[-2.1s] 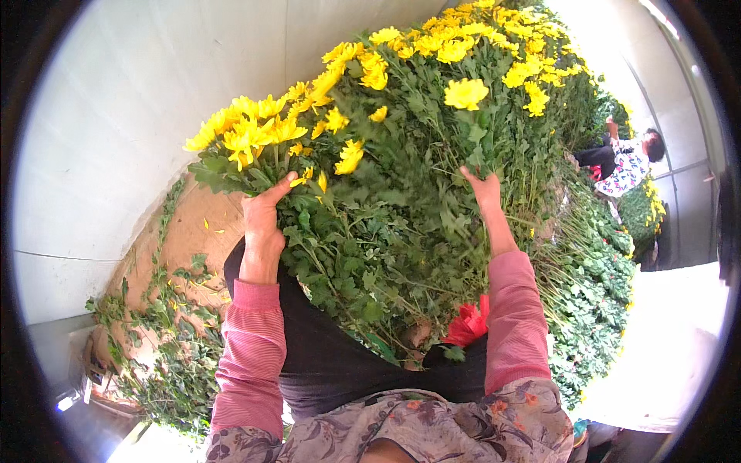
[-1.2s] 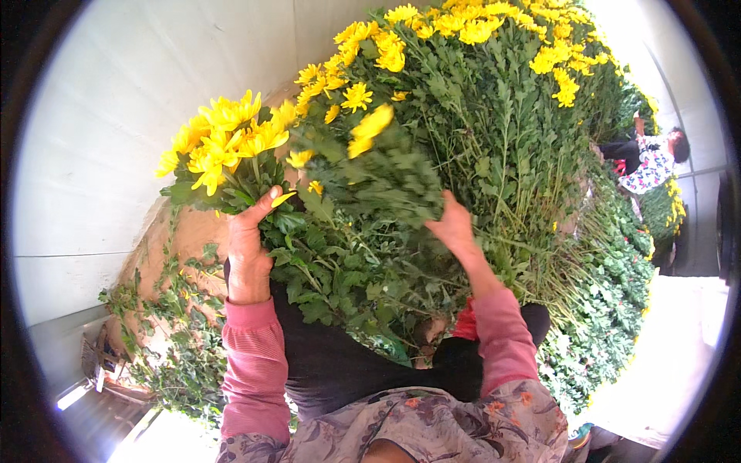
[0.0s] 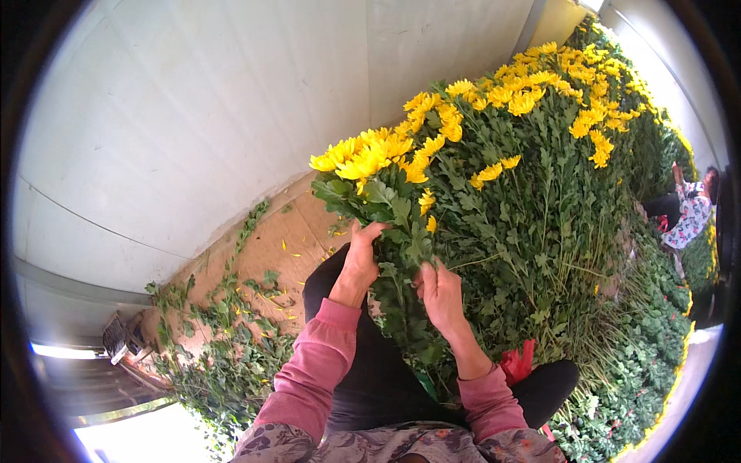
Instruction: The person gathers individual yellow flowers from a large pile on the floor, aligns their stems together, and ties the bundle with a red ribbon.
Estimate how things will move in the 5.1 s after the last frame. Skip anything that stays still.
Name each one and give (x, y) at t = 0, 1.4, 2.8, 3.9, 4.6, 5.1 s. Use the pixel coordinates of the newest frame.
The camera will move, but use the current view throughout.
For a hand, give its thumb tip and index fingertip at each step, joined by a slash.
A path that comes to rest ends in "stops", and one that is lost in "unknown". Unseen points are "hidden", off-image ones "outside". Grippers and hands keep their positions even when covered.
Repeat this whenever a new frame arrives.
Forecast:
large bunch of yellow chrysanthemums: (388, 220) (360, 217) (361, 220) (392, 224) (211, 112) (468, 357)
left hand: (383, 220)/(392, 215) (368, 225)/(375, 218) (372, 241)/(378, 224) (398, 250)/(400, 233) (159, 129)/(164, 69) (459, 383)/(501, 322)
right hand: (423, 265)/(420, 265) (510, 237)/(514, 223) (550, 218)/(553, 211) (421, 252)/(429, 226) (499, 269)/(502, 267) (426, 438)/(425, 435)

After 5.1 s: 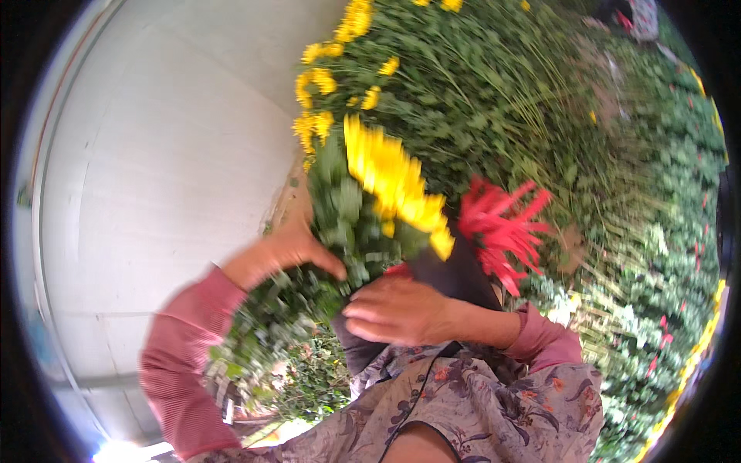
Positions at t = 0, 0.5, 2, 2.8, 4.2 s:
large bunch of yellow chrysanthemums: (342, 237) (389, 254) (376, 264) (337, 288) (314, 253)
left hand: (349, 264)/(361, 195) (334, 295)/(324, 263) (357, 309)/(332, 279) (356, 335)/(353, 317) (340, 295)/(329, 268)
right hand: (374, 334)/(354, 327) (359, 281)/(337, 254) (369, 330)/(345, 292) (346, 311)/(336, 296) (348, 309)/(359, 300)

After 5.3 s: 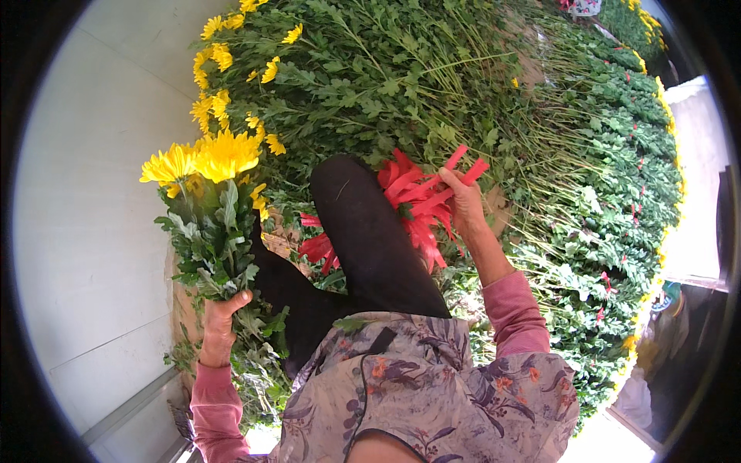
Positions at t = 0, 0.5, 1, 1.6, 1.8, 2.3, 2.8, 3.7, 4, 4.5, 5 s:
large bunch of yellow chrysanthemums: (214, 249) (200, 260) (208, 257) (209, 255) (209, 258) (175, 291) (304, 253) (275, 284) (273, 296) (277, 290) (281, 289)
red ribbon strip: (457, 185) (471, 173) (464, 178) (470, 178) (519, 153) (191, 341) (253, 350) (255, 273) (269, 326) (250, 277) (251, 285)
left hand: (249, 295)/(235, 263) (233, 305)/(226, 279) (236, 304)/(231, 279) (242, 303)/(235, 280) (246, 303)/(248, 277) (216, 373)/(209, 295) (301, 296)/(289, 273) (311, 275)/(301, 263) (325, 352)/(315, 329) (264, 232)/(287, 244) (271, 260)/(270, 259)
right hand: (443, 169)/(440, 170) (509, 153)/(506, 152) (496, 151)/(493, 157) (505, 157)/(504, 158) (587, 158)/(584, 161) (259, 316)/(246, 306) (294, 350)/(284, 357) (270, 234)/(267, 235) (271, 255)/(268, 256) (282, 235)/(274, 232) (286, 253)/(284, 245)

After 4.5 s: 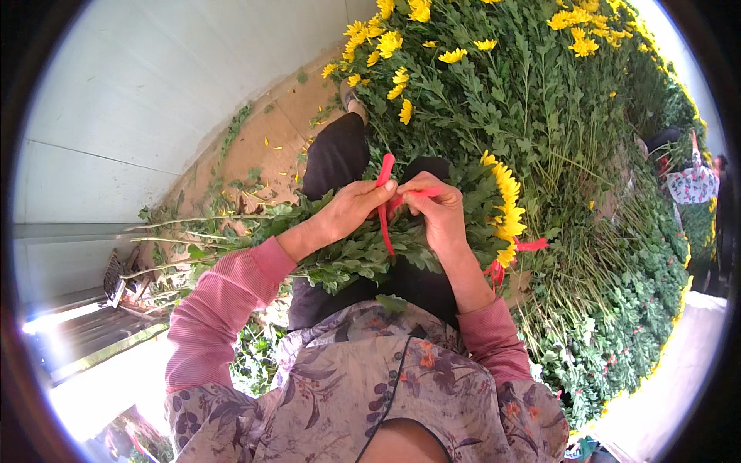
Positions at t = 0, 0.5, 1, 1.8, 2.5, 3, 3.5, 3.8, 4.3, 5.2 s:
large bunch of yellow chrysanthemums: (359, 237) (366, 239) (367, 238) (377, 246) (372, 241) (370, 241) (373, 244) (350, 235) (365, 231) (631, 347)
red ribbon strip: (384, 214) (383, 225) (384, 212) (396, 232) (389, 233) (389, 239) (394, 230) (401, 232) (430, 229) (655, 352)
left hand: (390, 181)/(392, 205) (376, 209)/(376, 207) (377, 196)/(365, 194) (388, 233)/(392, 226) (382, 237)/(390, 239) (387, 226)/(392, 220) (388, 229)/(387, 225) (380, 285)/(382, 268) (262, 269)/(244, 209) (530, 313)/(579, 289)
right hand: (405, 196)/(402, 188) (394, 213)/(399, 205) (393, 201)/(392, 197) (409, 245)/(410, 250) (416, 226)/(410, 226) (396, 241)/(404, 232) (406, 226)/(407, 216) (426, 217)/(427, 215) (446, 219)/(441, 212) (612, 314)/(595, 314)

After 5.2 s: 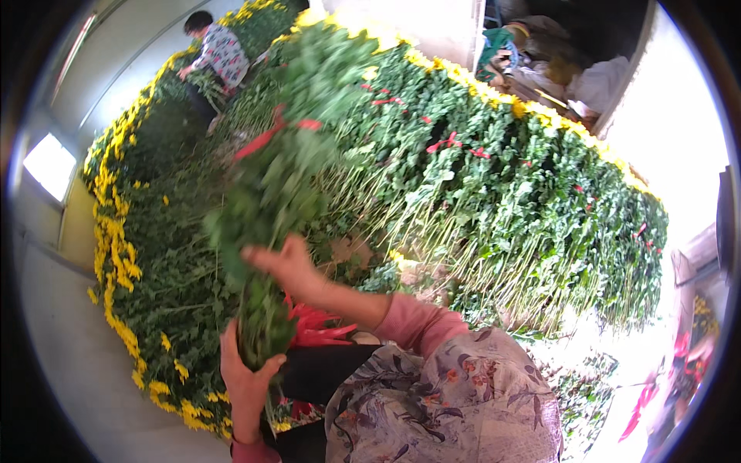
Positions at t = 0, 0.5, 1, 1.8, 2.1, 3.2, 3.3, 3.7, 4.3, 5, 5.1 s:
large bunch of yellow chrysanthemums: (284, 174) (467, 158) hidden hidden hidden hidden hidden hidden hidden hidden hidden
red ribbon strip: (276, 130) (444, 144) hidden hidden hidden hidden hidden hidden hidden hidden hidden
small bunch of yellow chrysanthemums: hidden hidden hidden (259, 378) (232, 382) (244, 420) (233, 415) (218, 423) (227, 446) (231, 451) (225, 449)
left hand: (271, 353)/(236, 321) (223, 385)/(213, 377) (254, 423)/(247, 421) (272, 390)/(270, 393) (238, 381)/(247, 385) (242, 418)/(242, 419) (235, 417)/(235, 418) (216, 426)/(215, 422) (228, 446)/(223, 449) (233, 455)/(233, 450) (230, 449)/(227, 446)
right hand: (250, 252)/(268, 256) (439, 200)/(469, 187) (274, 222)/(270, 217) (287, 362)/(273, 363) (258, 348)/(252, 347) (233, 376)/(233, 377) (238, 394)/(233, 392) (227, 405)/(231, 406) (229, 434)/(237, 434) (237, 443)/(238, 442) (228, 437)/(229, 437)

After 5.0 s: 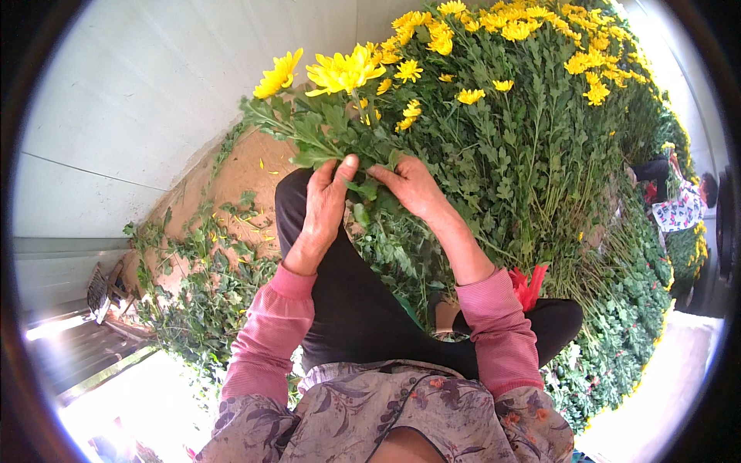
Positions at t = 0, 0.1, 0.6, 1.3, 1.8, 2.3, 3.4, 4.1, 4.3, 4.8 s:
small bunch of yellow chrysanthemums: (353, 150) (358, 139) (397, 124) (417, 98) (312, 161) (318, 154) (324, 126) (381, 108) stops
left hand: (354, 162)/(353, 153) (366, 159)/(363, 145) (393, 175)/(368, 136) (358, 157)/(330, 143) (304, 135)/(314, 132) (313, 129)/(334, 137) (309, 97)/(324, 103) (368, 89)/(385, 101) (358, 91)/(380, 99) (376, 99)/(380, 102)
right hand: (372, 172)/(368, 166) (385, 160)/(379, 155) (404, 137)/(400, 152) (426, 127)/(420, 125) (400, 194)/(404, 200) (431, 166)/(436, 163) (452, 175)/(460, 163) (418, 127)/(417, 129) (420, 122)/(421, 122) (394, 145)/(400, 130)

